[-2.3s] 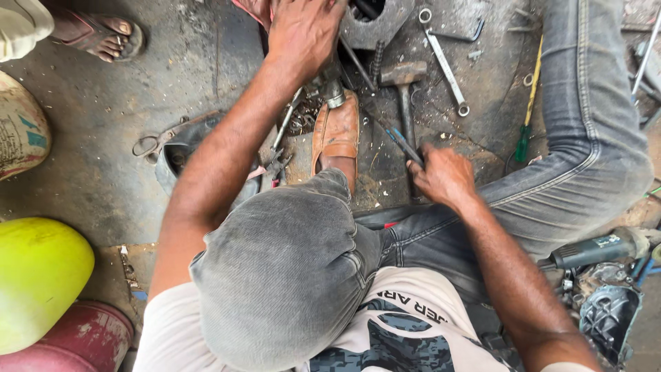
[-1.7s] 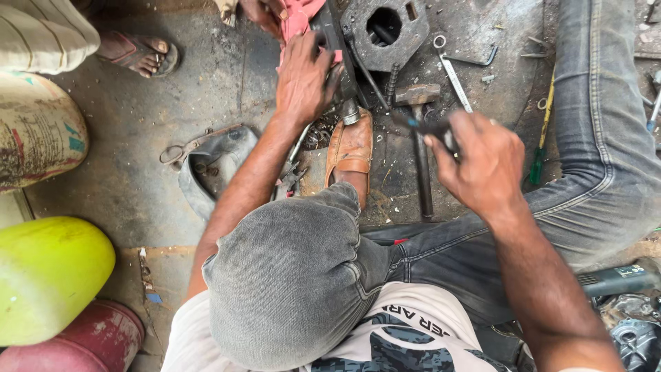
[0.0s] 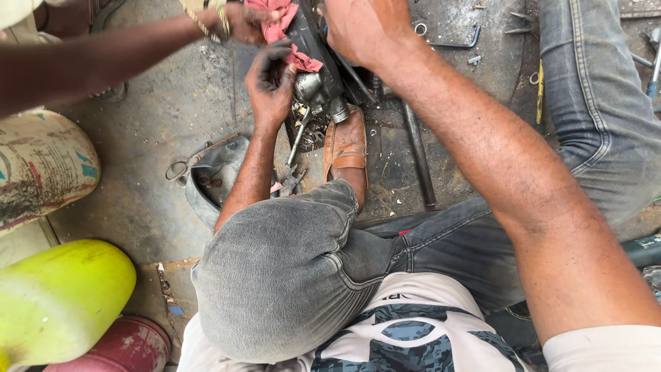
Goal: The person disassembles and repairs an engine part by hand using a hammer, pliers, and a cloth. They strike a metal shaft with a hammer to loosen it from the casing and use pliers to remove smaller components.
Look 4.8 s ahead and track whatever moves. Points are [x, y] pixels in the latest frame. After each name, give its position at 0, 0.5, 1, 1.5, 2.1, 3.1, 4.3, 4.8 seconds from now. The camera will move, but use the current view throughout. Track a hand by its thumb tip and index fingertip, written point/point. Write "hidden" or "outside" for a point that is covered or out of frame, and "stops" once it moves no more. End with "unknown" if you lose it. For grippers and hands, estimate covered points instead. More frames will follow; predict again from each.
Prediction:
steel chisel: hidden hidden [349, 2] [352, 11] [348, 9] [362, 4] stops
metal-handled sledge hammer: [417, 145] [417, 145] [417, 145] [417, 145] [398, 128] [371, 82] [354, 85] [374, 80]
left hand: [292, 60]/[289, 49] [363, 14]/outside outside [383, 3]/[368, 18] [376, 0]/[360, 19] [384, 3]/outside [384, 4]/outside [382, 4]/outside

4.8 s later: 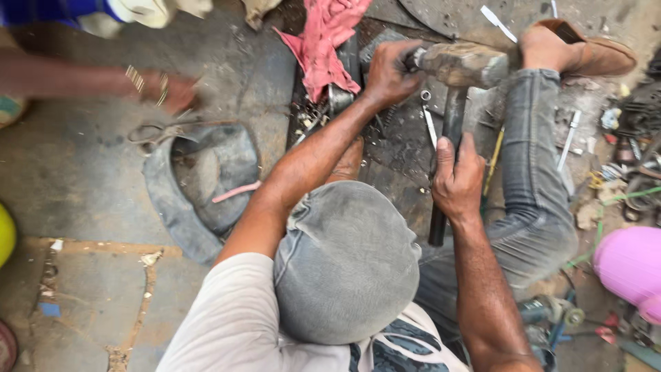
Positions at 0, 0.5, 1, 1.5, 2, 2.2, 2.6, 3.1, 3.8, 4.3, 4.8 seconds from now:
steel chisel: [414, 59] [421, 63] [417, 75] [418, 73] [411, 78] [414, 78] [412, 103] [391, 146] [342, 101] [370, 83] [394, 84]
metal-handled sledge hammer: [454, 116] [580, 166] [561, 142] outside [572, 227] outside [473, 196] [440, 187] [444, 176] [442, 178] [440, 181]
left hand: [429, 66]/[428, 46] [436, 61]/[438, 51] [441, 65]/[415, 73] [436, 66]/[427, 69] [432, 87]/[429, 60] [430, 81]/[422, 72] [420, 107]/[418, 93] [399, 145]/[392, 137] [368, 99]/[352, 108] [387, 84]/[376, 84] [405, 93]/[405, 89]
right hand: [443, 141]/[447, 148] [543, 142]/[555, 143] [524, 181]/[516, 168] outside [594, 216]/[595, 207] [638, 177]/[630, 168] [467, 213]/[461, 223] [438, 202]/[432, 215] [437, 188]/[423, 203] stops

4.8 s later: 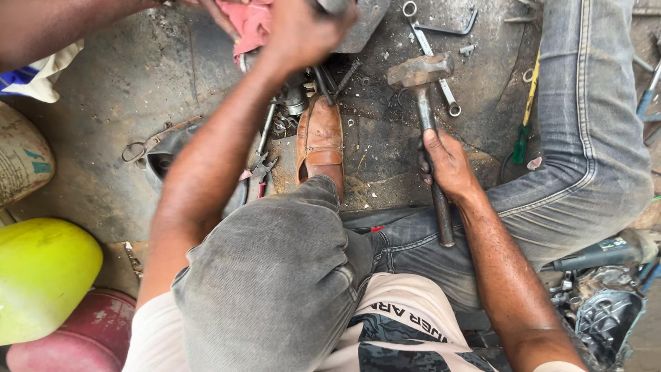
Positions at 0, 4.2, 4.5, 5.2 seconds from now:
steel chisel: [328, 5] hidden [300, 52] [272, 60]
metal-handled sledge hammer: [428, 122] [426, 125] [423, 126] [403, 104]
right hand: [430, 132]/[422, 150] [428, 138]/[419, 153] [425, 147]/[419, 156] [407, 134]/[407, 139]

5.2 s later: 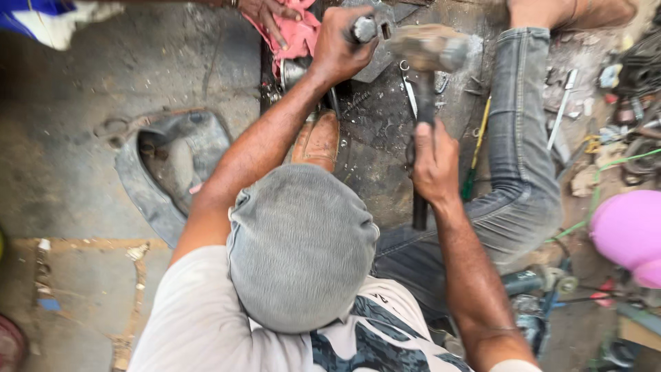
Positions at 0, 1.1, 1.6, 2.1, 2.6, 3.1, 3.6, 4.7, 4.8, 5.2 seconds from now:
steel chisel: [362, 30] [358, 33] [376, 95] [369, 141] [368, 173] stops
metal-handled sledge hammer: [426, 103] [648, 168] [445, 153] [427, 146] [411, 152] [395, 162] [406, 149] stops
dark metal engine casing: [297, 72] [297, 72] [297, 72] [297, 72] [297, 72] [302, 74] [287, 74] [304, 82] stops
left hand: [378, 32]/[375, 7] [395, 25]/[396, 12] [401, 95]/[400, 79] [362, 191]/[369, 188] [357, 133]/[373, 126] [301, 88]/[276, 35] [291, 90]/[260, 49] [308, 82]/[285, 55] [309, 85]/[284, 63] [308, 89]/[285, 57]
right hand: [422, 130]/[416, 138] outside [458, 152]/[437, 176] [401, 156]/[406, 167] [383, 161]/[386, 169] [372, 169]/[382, 176] [336, 142]/[355, 119] [338, 89]/[346, 86] [343, 89]/[348, 81] [336, 100]/[346, 106]

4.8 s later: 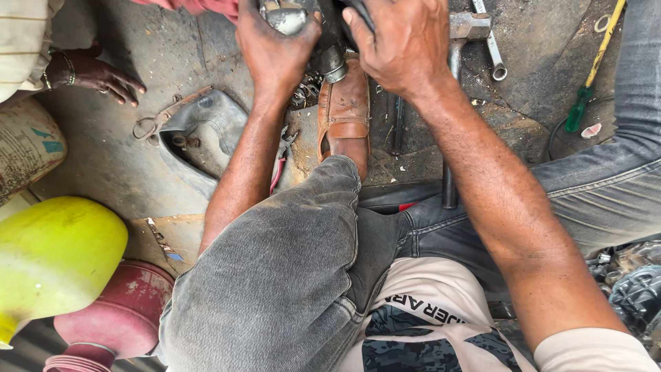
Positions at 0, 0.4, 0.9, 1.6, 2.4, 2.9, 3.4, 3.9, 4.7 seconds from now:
dark metal engine casing: [305, 21] [299, 18] [301, 19] [312, 28] [326, 32] [329, 28] [326, 22] outside outside
left hand: [312, 16]/outside [312, 23]/outside [307, 32]/outside [317, 37]/outside [331, 33]/[289, 5] [335, 29]/outside [340, 24]/outside [352, 7]/outside outside
right hand: [353, 16]/outside [350, 32]/[368, 35] [352, 50]/[372, 47] [371, 55]/[387, 46] [388, 56]/[400, 49] [390, 54]/[404, 46] [391, 51]/[405, 42] [389, 35]/[407, 23] [380, 20]/[406, 15]

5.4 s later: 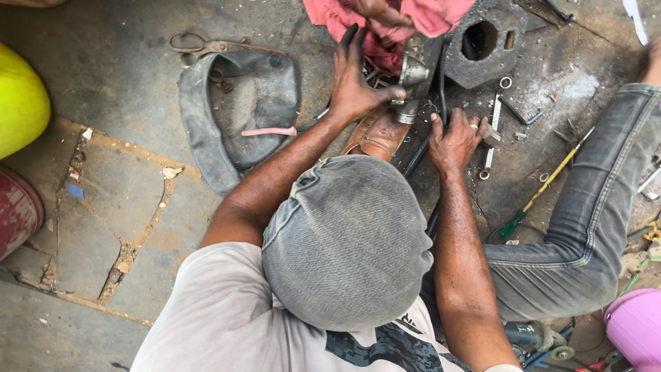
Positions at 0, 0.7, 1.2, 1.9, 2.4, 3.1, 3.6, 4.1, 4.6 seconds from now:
steel chisel: [417, 157] [417, 157] [417, 157] [417, 157] [417, 157] [416, 153] [461, 106] [499, 33] hidden
dark metal engine casing: [421, 58] [419, 64] [420, 65] [418, 70] [417, 80] stops
left hand: [412, 94]/[360, 18] [425, 59]/[398, 31] [393, 86]/[376, 54] [388, 88]/[386, 68] [380, 96]/[362, 62] [399, 190]/[400, 186] [452, 120]/[474, 104] [480, 38]/[478, 24] [481, 48]/[481, 32]
right hand: [429, 105]/[446, 111] [428, 103]/[444, 110] [429, 107]/[444, 108] [425, 116]/[438, 116] [434, 136]/[455, 124] [431, 169]/[446, 176] [425, 164]/[435, 168] stops

